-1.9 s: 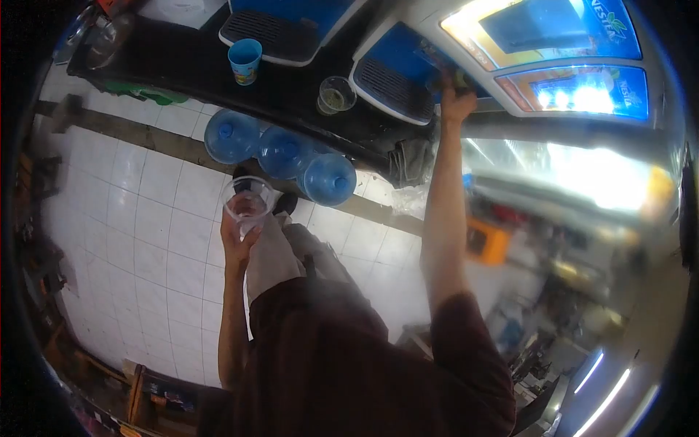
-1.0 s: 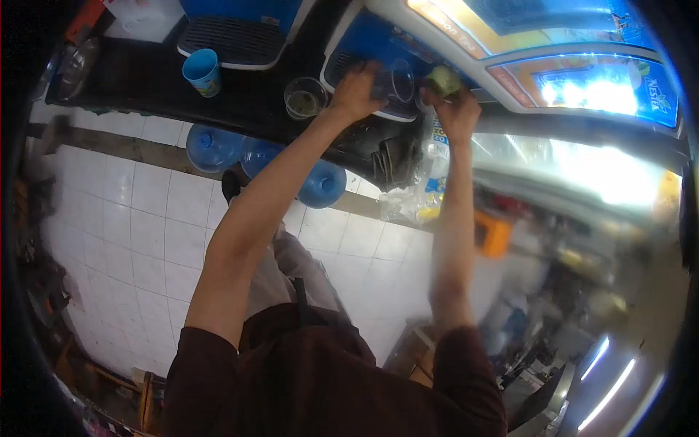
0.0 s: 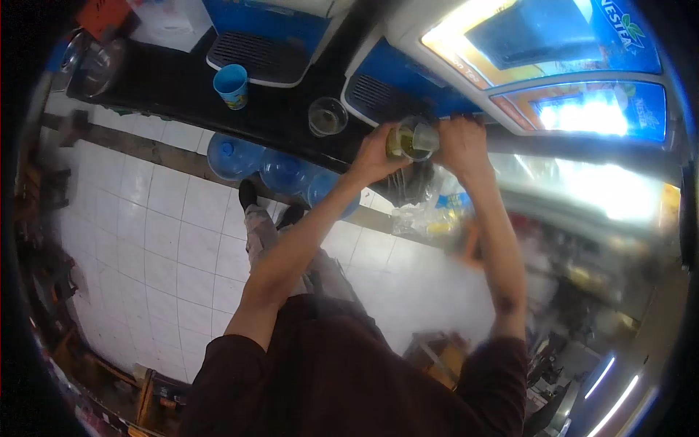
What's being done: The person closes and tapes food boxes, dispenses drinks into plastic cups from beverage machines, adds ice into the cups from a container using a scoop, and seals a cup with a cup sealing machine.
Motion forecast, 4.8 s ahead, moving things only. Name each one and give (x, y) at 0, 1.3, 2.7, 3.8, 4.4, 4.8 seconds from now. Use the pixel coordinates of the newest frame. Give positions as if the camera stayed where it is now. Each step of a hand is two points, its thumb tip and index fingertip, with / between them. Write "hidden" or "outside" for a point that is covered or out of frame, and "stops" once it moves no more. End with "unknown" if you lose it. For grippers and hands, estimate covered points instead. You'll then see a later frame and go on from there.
clear plastic cup: (408, 140) (76, 233) hidden hidden hidden hidden
clear plastic cup: (327, 117) (277, 143) (69, 57) hidden hidden hidden
left hand: (410, 161)/(398, 126) (82, 227)/(70, 214) unknown
right hand: (441, 144)/(443, 134) (248, 145)/(263, 127) unknown

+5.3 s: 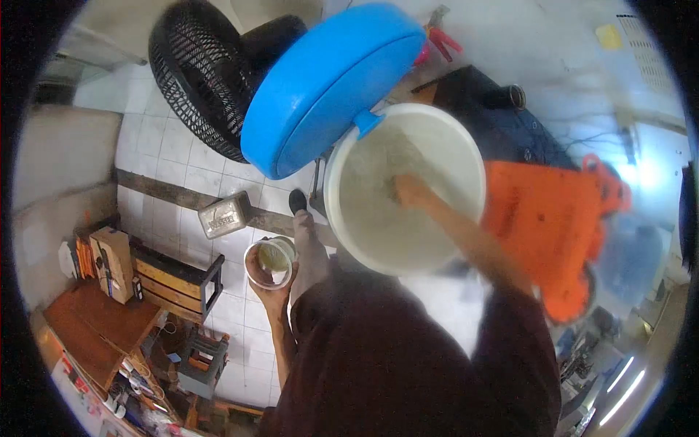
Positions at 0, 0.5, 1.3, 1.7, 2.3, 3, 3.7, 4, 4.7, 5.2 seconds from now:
clear plastic cup: (272, 261) (270, 271) (282, 249) (353, 198) (411, 200) (245, 271) (338, 211) (392, 194) (400, 201) (407, 205)
metal ice scoop: (393, 189) (377, 197) (358, 188) (429, 168) (472, 229) (350, 189) (421, 178) (466, 215) (468, 224) (456, 224)
left hand: (295, 266)/(257, 247) (296, 271)/(257, 249) (316, 255)/(273, 224) (377, 227)/(359, 176) (425, 229)/(423, 189) (286, 279)/(233, 260) (371, 247)/(348, 204) (412, 229)/(401, 184) (419, 232)/(409, 191) (426, 236)/(424, 195)
right hand: (400, 193)/(404, 185) (379, 202)/(379, 193) (371, 199)/(367, 194) (450, 188)/(437, 168) (485, 245)/(491, 223) (358, 192)/(362, 186) (442, 188)/(448, 196) (488, 230)/(490, 234) (491, 248)/(479, 234) (481, 250)/(473, 240)

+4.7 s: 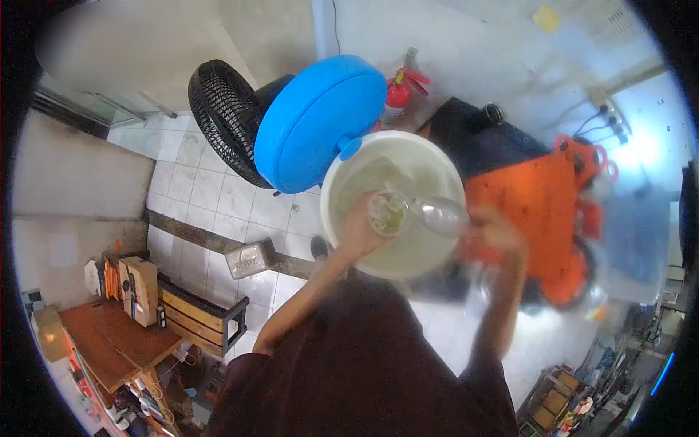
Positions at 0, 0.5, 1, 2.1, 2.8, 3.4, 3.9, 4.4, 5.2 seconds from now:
clear plastic cup: (387, 213) (399, 218) (400, 217) (465, 314) (513, 291) (519, 300) stops
metal ice scoop: (439, 215) (430, 219) (445, 223) (359, 227) stops
steel cup sealer tray: hidden hidden hidden (490, 290) (490, 290) (480, 280) (495, 262) stops
roll of used sealing film: hidden hidden hidden hidden (570, 272) (570, 272) (570, 272) (576, 269) (639, 207)
left hand: (398, 229)/(382, 194) (406, 234)/(396, 196) (408, 235)/(393, 198) (416, 306)/(420, 264) (431, 335)/(437, 305) (443, 335)/(460, 312) (578, 331)/(604, 328) (565, 295)/(601, 282) (644, 247)/(668, 241)
right hand: (462, 231)/(453, 224) (453, 234)/(449, 231) (467, 238)/(459, 232) (431, 310)/(467, 279) (493, 284)/(521, 282) (472, 310)/(469, 312) (487, 277)/(483, 282) (471, 308)/(474, 299) (376, 333)/(370, 327)

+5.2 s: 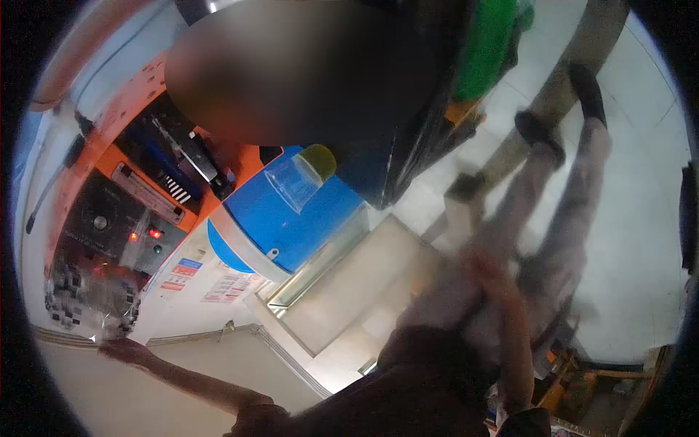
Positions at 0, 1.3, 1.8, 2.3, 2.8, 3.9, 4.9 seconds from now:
clear plastic cup: (149, 295) (149, 295) (149, 295) (149, 295) (149, 295) (149, 295) (145, 268)
steel cup sealer tray: (194, 153) (194, 153) (194, 153) (194, 153) (194, 153) (199, 203) (226, 198)
roll of used sealing film: (96, 297) (78, 298) (78, 295) (80, 296) (83, 295) (89, 293) (89, 293)
thin dark-handled knife: hidden (39, 242) hidden (40, 305) hidden hidden hidden
left hand: (115, 326)/(100, 328) (97, 331)/(79, 314) (101, 328)/(85, 309) (100, 324)/(80, 310) (98, 323)/(85, 304) (143, 353)/(144, 343) (264, 206)/(254, 184)

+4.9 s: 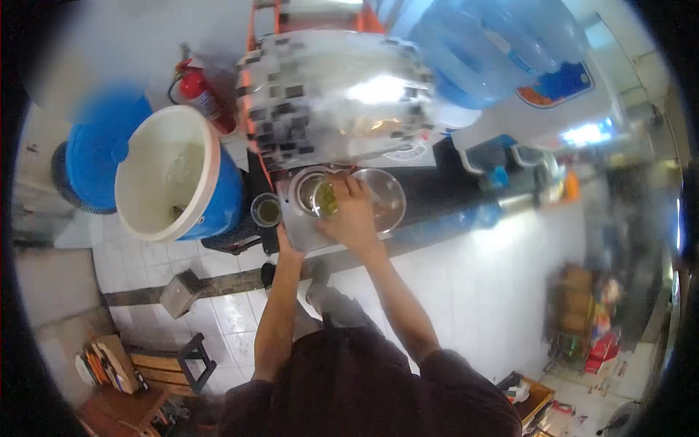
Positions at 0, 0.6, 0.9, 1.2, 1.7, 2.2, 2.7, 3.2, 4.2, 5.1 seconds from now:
clear plastic cup: (329, 198) (426, 184) (407, 189) (407, 189) hidden hidden hidden hidden hidden hidden
clear plastic cup: (266, 210) (266, 210) (252, 232) (206, 308) (149, 313) (134, 291) (122, 290) (101, 242) (102, 216) (94, 216)
metal ice scoop: (177, 212) (177, 212) (177, 212) (177, 212) (167, 210) (192, 198) (183, 205) (158, 180) (166, 182) (143, 166)
left hand: (288, 216)/(299, 208) (277, 215)/(247, 202) (269, 236)/(243, 222) (223, 308)/(196, 299) (160, 307)/(142, 309) (145, 287)/(128, 284) (134, 288)/(115, 283) (111, 240)/(96, 232) (112, 220)/(96, 205) (104, 218)/(88, 204)
right hand: (325, 219)/(334, 177) (419, 181)/(430, 177) (409, 231)/(406, 219) (160, 206)/(162, 197) (169, 218)/(180, 213) (195, 199)/(200, 194) (183, 209)/(188, 209) (170, 174)/(173, 177) (172, 177)/(177, 170) (154, 152)/(157, 156)

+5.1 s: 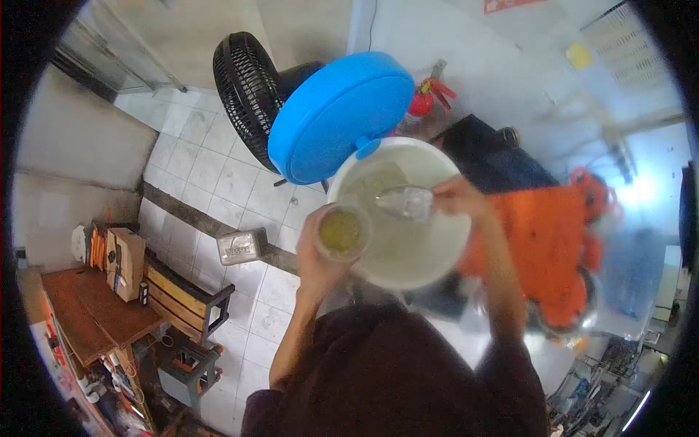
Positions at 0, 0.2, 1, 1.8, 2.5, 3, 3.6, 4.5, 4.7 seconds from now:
clear plastic cup: (342, 232) (382, 218) (386, 230) (285, 273) (389, 226) (401, 228) (391, 223) stops
metal ice scoop: (407, 202) (441, 210) (420, 237) (369, 229) (432, 233) (438, 227) (417, 210) (405, 218) (425, 213)
left hand: (360, 247)/(335, 208) (393, 236)/(376, 196) (401, 246)/(382, 211) (312, 279)/(274, 255) (404, 244)/(385, 207) (413, 243)/(392, 207) (402, 242)/(380, 202) (398, 238)/(375, 198) (401, 238)/(382, 199)
right hand: (435, 205)/(430, 206) (471, 220)/(467, 217) (445, 252)/(451, 233) (388, 227)/(388, 226) (463, 236)/(467, 230) (455, 234)/(458, 226) (437, 241)/(441, 219) (428, 251)/(434, 230) (437, 246)/(443, 223)

